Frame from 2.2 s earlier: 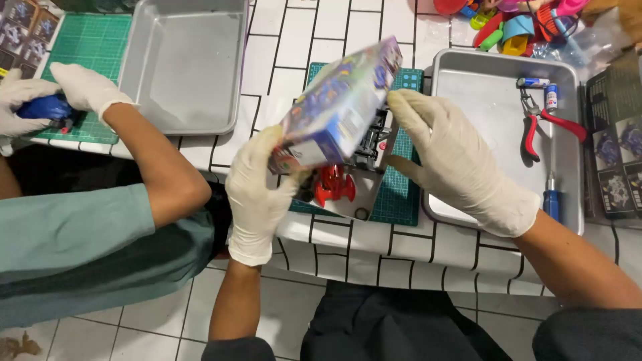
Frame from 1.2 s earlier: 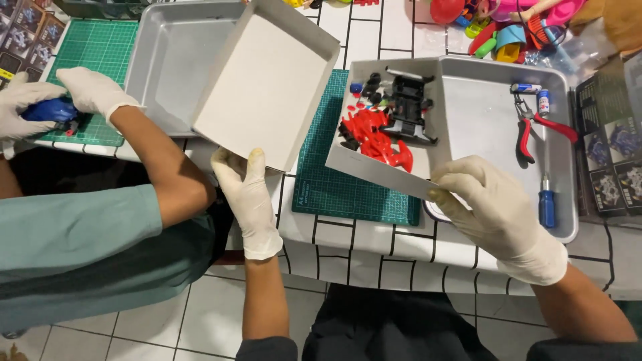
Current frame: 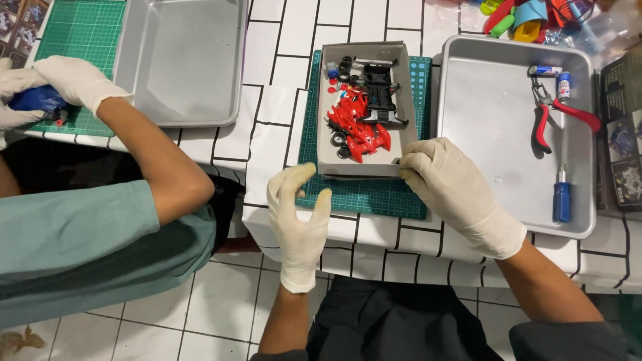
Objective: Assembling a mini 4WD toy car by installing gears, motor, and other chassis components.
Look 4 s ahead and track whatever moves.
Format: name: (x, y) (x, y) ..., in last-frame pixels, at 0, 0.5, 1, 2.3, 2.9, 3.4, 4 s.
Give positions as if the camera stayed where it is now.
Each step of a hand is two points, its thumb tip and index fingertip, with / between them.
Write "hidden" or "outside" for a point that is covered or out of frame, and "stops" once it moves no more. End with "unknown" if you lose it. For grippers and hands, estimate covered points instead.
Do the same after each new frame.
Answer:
cardboard box tray of car parts: (365, 108) (365, 106) (364, 111) (372, 138) stops
black toy car chassis: (379, 93) (379, 93) (379, 93) (394, 96) (369, 78) (323, 64) (330, 65)
left hand: (330, 187)/(314, 170) (336, 174)/(317, 150) (339, 181)/(334, 171) (319, 167)/(318, 145) (369, 50)/(382, 45) (314, 41)/(323, 33) (326, 45)/(333, 36)
right hand: (405, 171)/(405, 167) (403, 172)/(398, 168) (400, 183)/(396, 176) (413, 120)/(409, 106) (405, 125)/(390, 120) (383, 86)/(386, 89) (374, 96)/(397, 98)

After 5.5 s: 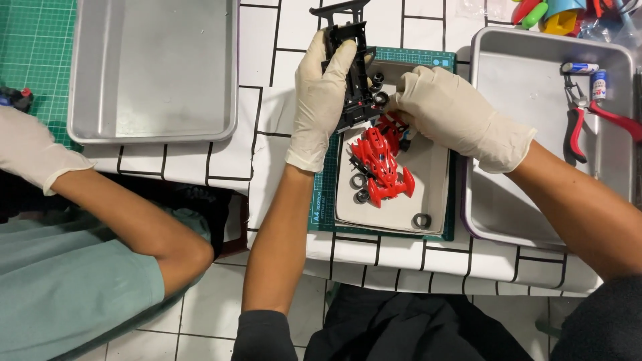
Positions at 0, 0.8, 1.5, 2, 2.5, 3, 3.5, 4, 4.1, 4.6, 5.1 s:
black toy car chassis: (350, 66) (398, 76) (443, 89) (455, 99) (460, 115) (467, 115) (472, 115) (476, 112) (476, 112) (473, 112) (469, 112)
left hand: (350, 41)/(350, 27) (399, 73)/(385, 23) (432, 82)/(443, 38) (449, 93)/(462, 61) (472, 106)/(483, 80) (462, 103)/(476, 77) (461, 111)/(484, 79) (463, 111)/(485, 76) (462, 113)/(484, 77) (460, 106)/(477, 77) (454, 103)/(475, 67)
right hand: (402, 111)/(393, 111) (512, 70)/(502, 58) (512, 80)/(517, 67) (512, 75)/(510, 63) (479, 92)/(480, 75) (495, 82)/(491, 71) (499, 81)/(482, 72) (491, 84)/(493, 73) (492, 77)/(493, 71) (502, 84)/(489, 70) (500, 89)/(480, 69)

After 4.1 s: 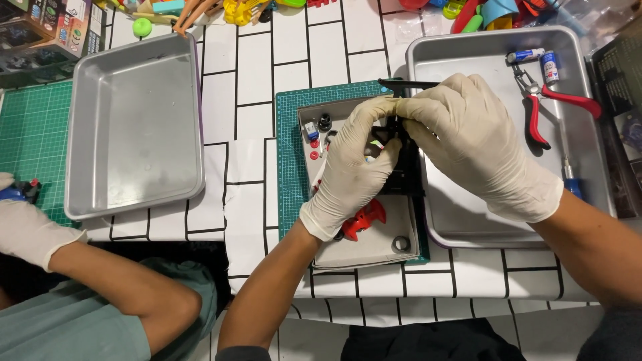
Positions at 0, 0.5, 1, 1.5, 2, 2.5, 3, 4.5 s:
black toy car chassis: (402, 138) (398, 139) (395, 139) (317, 94) (312, 96) (288, 90) (255, 85) (261, 84)
left hand: (393, 140)/(397, 106) (387, 134)/(391, 108) (380, 133)/(384, 100) (310, 99)/(298, 61) (312, 105)/(295, 56) (286, 90)/(266, 50) (249, 84)/(218, 46) (266, 83)/(195, 40)
right hand: (409, 104)/(403, 100) (419, 108)/(396, 100) (421, 112)/(392, 100) (404, 129)/(389, 113) (374, 130)/(378, 123) (386, 125)/(380, 126) (335, 147)/(320, 139) (353, 143)/(338, 134)

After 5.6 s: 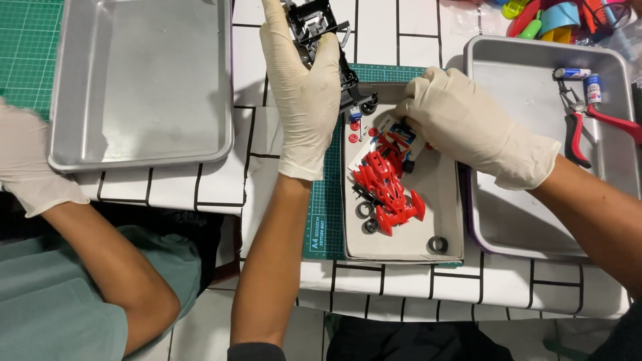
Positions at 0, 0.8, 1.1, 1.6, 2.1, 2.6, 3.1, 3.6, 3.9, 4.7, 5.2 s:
black toy car chassis: (326, 46) (312, 46) (312, 43) (312, 44) (313, 45) (341, 47) (401, 100) (415, 121) (419, 123) (417, 122) (425, 118)
metal axle with black wheel: (367, 106) hidden hidden hidden hidden hidden (459, 83) (477, 86) (480, 85) (481, 90) (482, 92)
left hand: (325, 36)/outside (312, 33)/outside (311, 33)/outside (311, 33)/outside (313, 34)/outside (335, 51)/outside (413, 89)/(427, 42) (434, 110)/(446, 88) (435, 108)/(445, 93) (444, 108)/(442, 97) (450, 108)/(443, 100)
right hand: (413, 108)/(406, 111) (389, 115)/(365, 111) (400, 111)/(355, 99) (358, 113)/(368, 109) (354, 99)/(358, 106) (439, 84)/(428, 80) (473, 87)/(454, 83) (463, 89)/(445, 86) (452, 98)/(446, 87) (445, 92)/(447, 86) (452, 90)/(449, 84)

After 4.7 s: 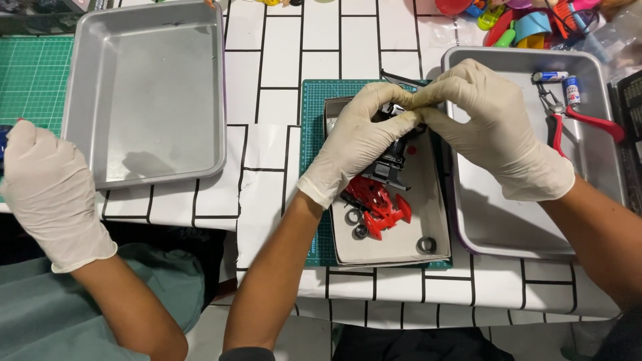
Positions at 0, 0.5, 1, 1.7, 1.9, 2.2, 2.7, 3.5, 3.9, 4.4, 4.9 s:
black toy car chassis: (394, 132) (401, 128) (407, 126) (411, 122) (412, 120) (415, 120) stops
left hand: (418, 118)/(415, 108) (423, 118)/(416, 110) (402, 129)/(429, 69) (406, 127)/(420, 64) (406, 124)/(418, 63) (408, 129)/(424, 65) (407, 127)/(420, 66) (406, 126)/(419, 65) (411, 126)/(425, 64) stops
right hand: (418, 103)/(417, 98) (424, 101)/(420, 96) (439, 88)/(437, 91) (432, 100)/(431, 101) (435, 104)/(430, 97) (441, 102)/(432, 95) (445, 92)/(449, 112) (438, 96)/(445, 114) (447, 91)/(443, 96) (452, 97)/(441, 99) (448, 91)/(453, 106)

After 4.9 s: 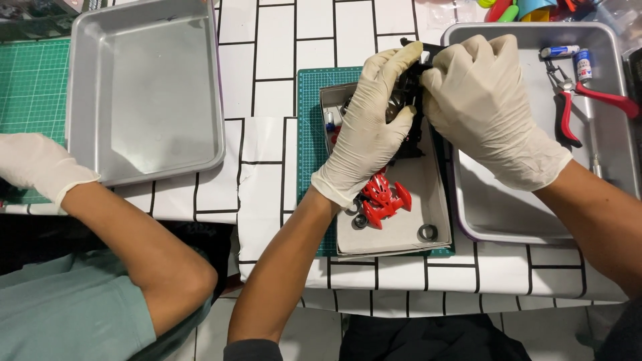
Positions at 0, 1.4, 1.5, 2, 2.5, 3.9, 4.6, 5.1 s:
left hand: (407, 110)/(420, 46) (413, 102)/(409, 41) (411, 104)/(410, 42) (405, 100)/(402, 43) (404, 101)/(409, 49) (402, 96)/(400, 43) (400, 95)/(397, 50) (399, 92)/(388, 53)
right hand: (446, 71)/(452, 87) (445, 67)/(445, 74) (443, 67)/(446, 80) (446, 70)/(442, 78) (446, 70)/(441, 81) (450, 63)/(448, 66) (438, 70)/(450, 90) (438, 75)/(427, 72)

